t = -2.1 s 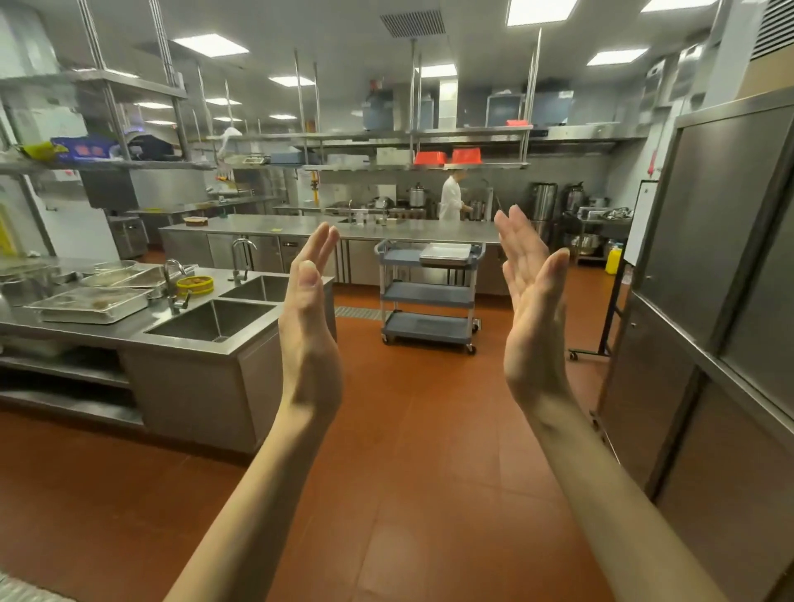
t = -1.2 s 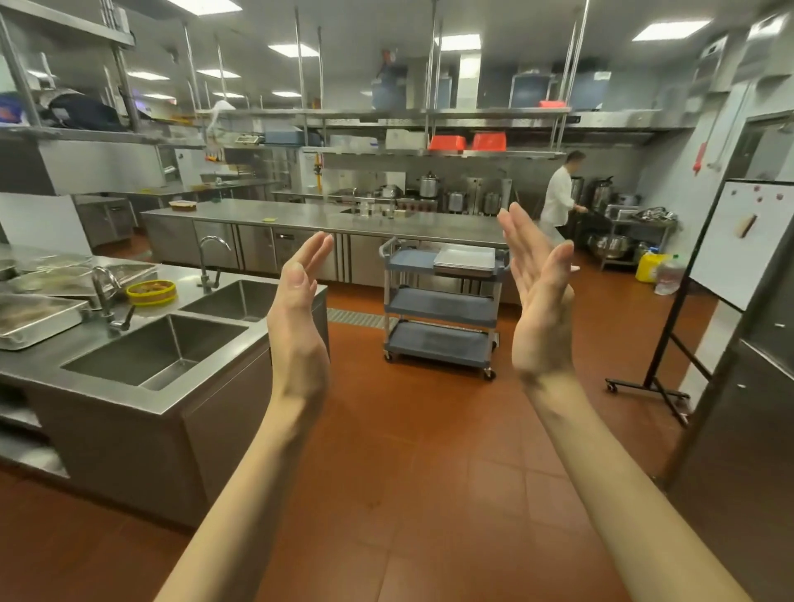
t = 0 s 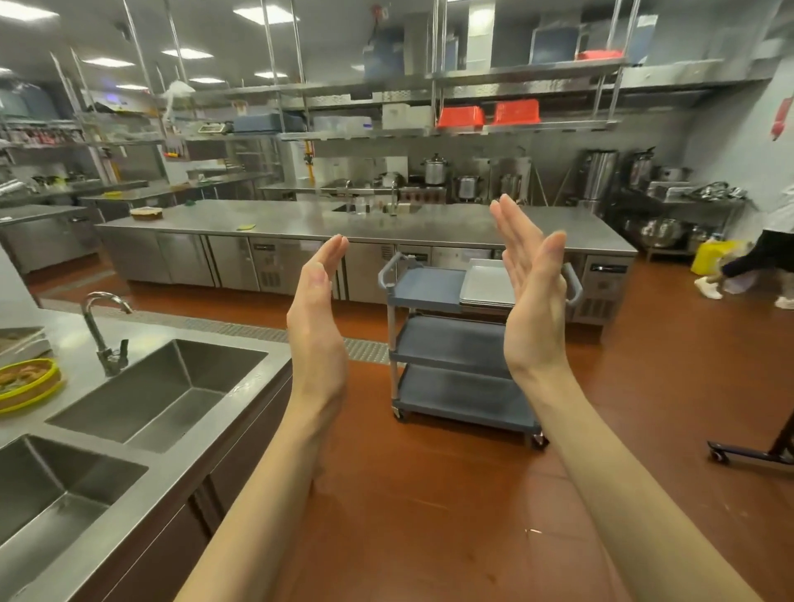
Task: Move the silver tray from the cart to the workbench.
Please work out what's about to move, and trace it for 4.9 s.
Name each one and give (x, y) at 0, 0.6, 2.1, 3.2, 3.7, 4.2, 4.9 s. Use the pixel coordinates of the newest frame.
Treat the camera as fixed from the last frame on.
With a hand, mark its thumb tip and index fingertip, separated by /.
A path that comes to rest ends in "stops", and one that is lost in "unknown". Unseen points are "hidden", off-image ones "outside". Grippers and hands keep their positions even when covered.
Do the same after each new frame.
silver tray: (494, 283) (494, 283) (494, 283) (504, 283) (504, 292) (506, 293) (506, 272)
left hand: (312, 270)/(338, 239) (366, 203)/(378, 190) (480, 202)/(485, 199) (470, 268)/(463, 268) (464, 283)/(462, 282) (462, 282)/(461, 283) (464, 263)/(464, 264)
right hand: (552, 240)/(504, 207) (465, 195)/(452, 184) (545, 200)/(541, 196) (540, 272)/(548, 269) (547, 290)/(551, 290) (547, 290)/(551, 289) (548, 272)/(550, 273)

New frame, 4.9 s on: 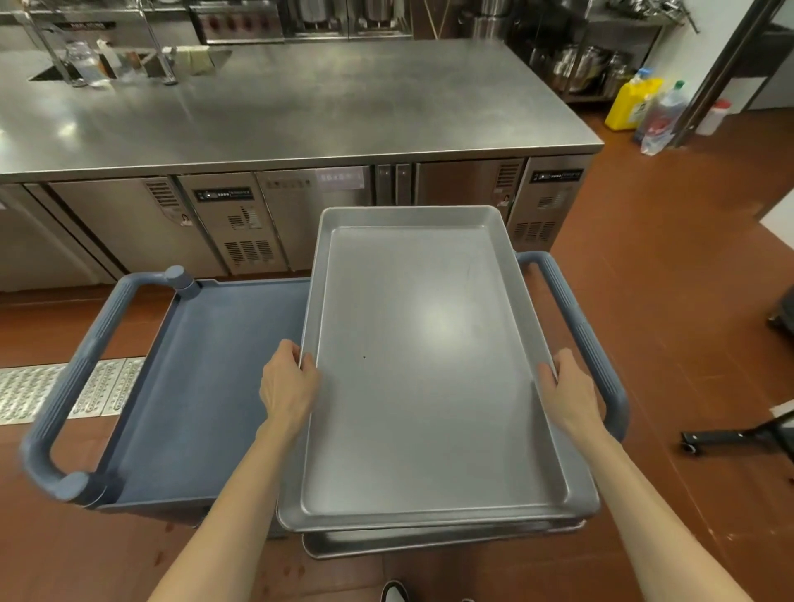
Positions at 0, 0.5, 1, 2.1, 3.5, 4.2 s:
silver tray: (426, 348) (516, 286) (732, 282) (660, 139) (467, 70) (398, 63)
left hand: (302, 358)/(299, 367) (381, 275)/(375, 284) (588, 256)/(579, 263) (576, 133)/(572, 138) (422, 81)/(419, 79) (350, 71)/(349, 69)
right hand: (546, 365)/(556, 380) (671, 308)/(683, 328) outside (755, 137)/(760, 147) (513, 67)/(517, 73) (445, 64)/(448, 71)

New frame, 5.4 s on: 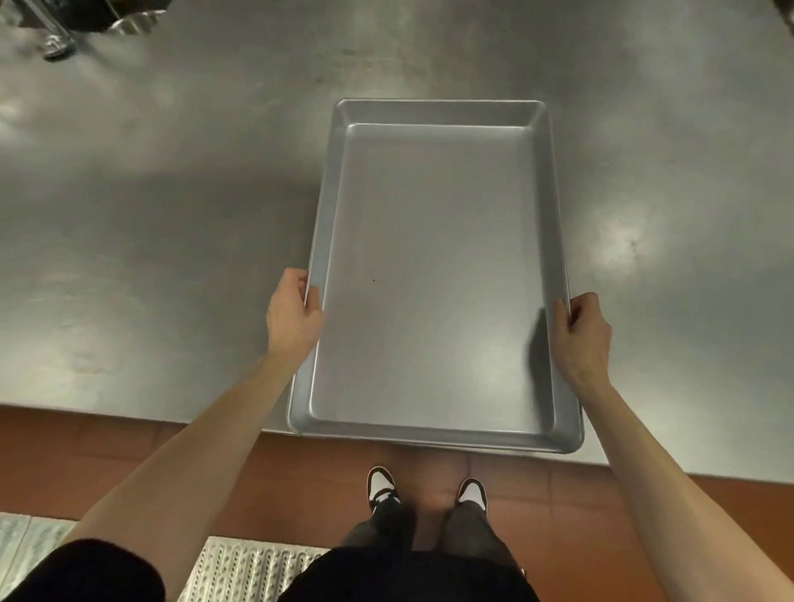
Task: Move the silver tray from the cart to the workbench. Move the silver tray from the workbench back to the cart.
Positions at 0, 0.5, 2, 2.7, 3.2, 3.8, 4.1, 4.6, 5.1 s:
silver tray: (438, 263) (430, 272) (426, 289) (454, 305) stops
left hand: (308, 289)/(310, 283) (310, 294)/(312, 289) (314, 305)/(312, 299) (305, 282)/(291, 268) (79, 440)/(31, 379) unknown
right hand: (563, 302)/(565, 318) (549, 318)/(552, 335) (536, 325)/(540, 339) (529, 264)/(531, 242) (424, 144)/(346, 126) unknown

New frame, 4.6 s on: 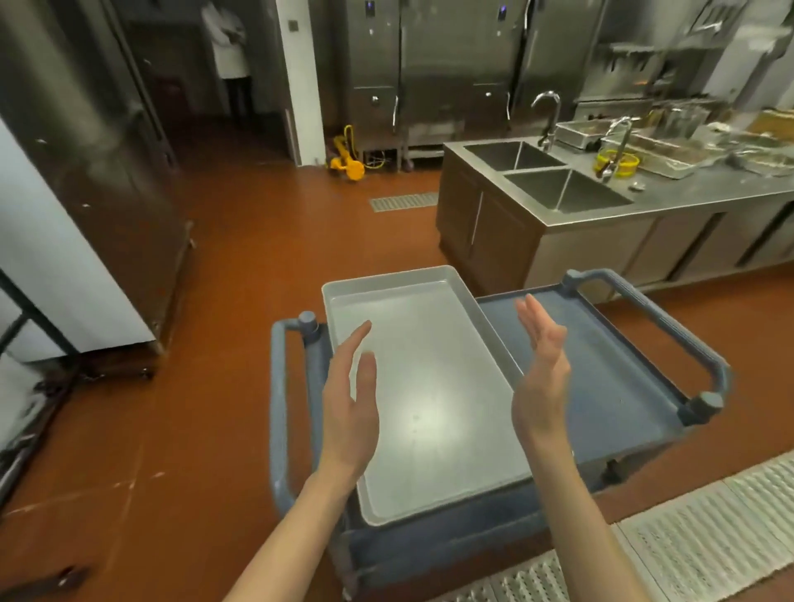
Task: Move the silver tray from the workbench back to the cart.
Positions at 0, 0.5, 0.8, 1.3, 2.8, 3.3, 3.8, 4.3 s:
silver tray: (424, 379) (424, 379) (424, 379) (430, 380) (460, 325) (557, 352) outside outside
left hand: (372, 348)/(367, 321) (362, 359)/(351, 350) (360, 387)/(344, 377) (349, 428)/(346, 417) (357, 332)/(348, 337) (446, 325)/(436, 324) (675, 405)/(653, 399) outside
right hand: (551, 320)/(526, 293) (523, 310)/(506, 305) (517, 340)/(517, 330) (519, 386)/(520, 377) (563, 341)/(564, 351) (702, 416)/(701, 425) outside unknown

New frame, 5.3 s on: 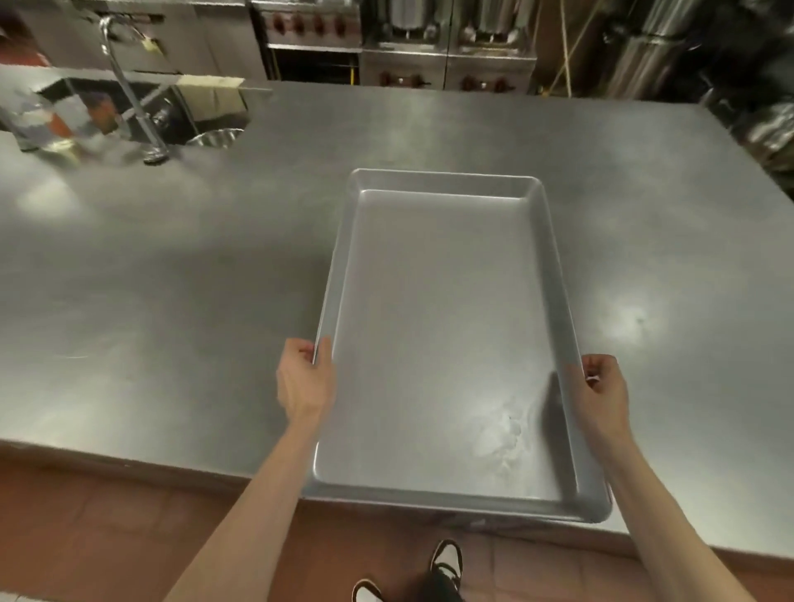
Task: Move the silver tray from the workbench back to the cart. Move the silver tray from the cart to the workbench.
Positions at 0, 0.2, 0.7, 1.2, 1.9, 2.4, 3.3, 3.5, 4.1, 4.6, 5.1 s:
silver tray: (449, 329) (466, 335) (465, 342) (457, 354) (457, 355) (457, 355) (481, 339) (481, 339) (481, 339) hidden hidden
left hand: (322, 336)/(315, 352) (346, 343)/(340, 355) (352, 350)/(348, 360) (351, 363)/(349, 372) (354, 368)/(352, 375) (355, 369)/(350, 368) (229, 335)/(218, 307) (117, 427)/(90, 385) unknown
right hand: (566, 362)/(575, 368) (578, 381)/(583, 383) (571, 386)/(574, 390) (563, 392)/(565, 396) (566, 398)/(566, 401) (563, 396)/(568, 395) (461, 260)/(430, 246) (394, 253)/(354, 245) outside unknown

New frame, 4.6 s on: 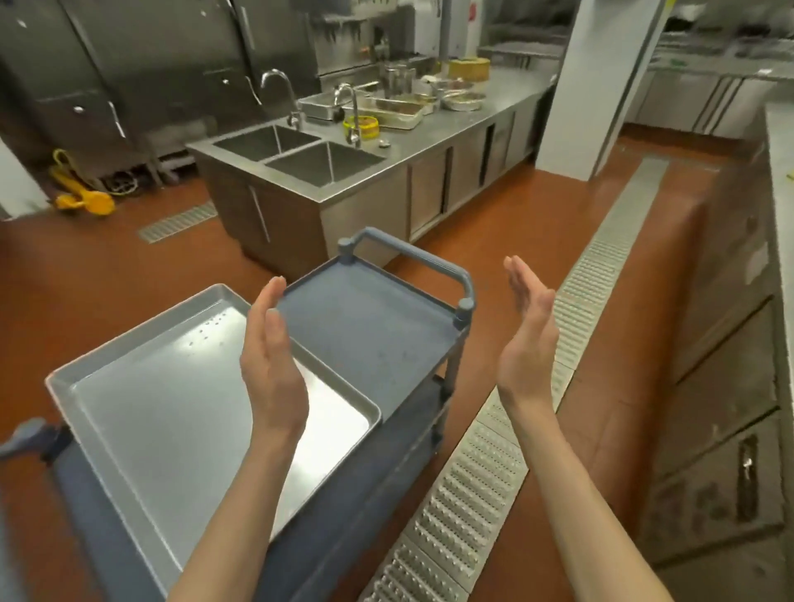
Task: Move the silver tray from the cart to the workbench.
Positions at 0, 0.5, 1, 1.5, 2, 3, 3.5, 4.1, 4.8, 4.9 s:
silver tray: (205, 416) (205, 416) (205, 416) (205, 416) (214, 407) (211, 376) (262, 314) (443, 278) outside outside
left hand: (270, 309)/(278, 278) (74, 377)/(67, 352) (91, 449)/(77, 442) (126, 489)/(100, 492) (124, 528)/(108, 526) (99, 501)/(85, 506) (147, 378)/(143, 388) (342, 285)/(339, 292) (659, 351)/(646, 357) (709, 372)/(693, 378)
right hand: (549, 287)/(514, 259) (331, 259)/(309, 245) (280, 302)/(274, 296) (296, 356)/(299, 336) (317, 368)/(320, 363) (315, 333)/(321, 342) (368, 294)/(373, 302) (558, 313)/(558, 321) outside outside

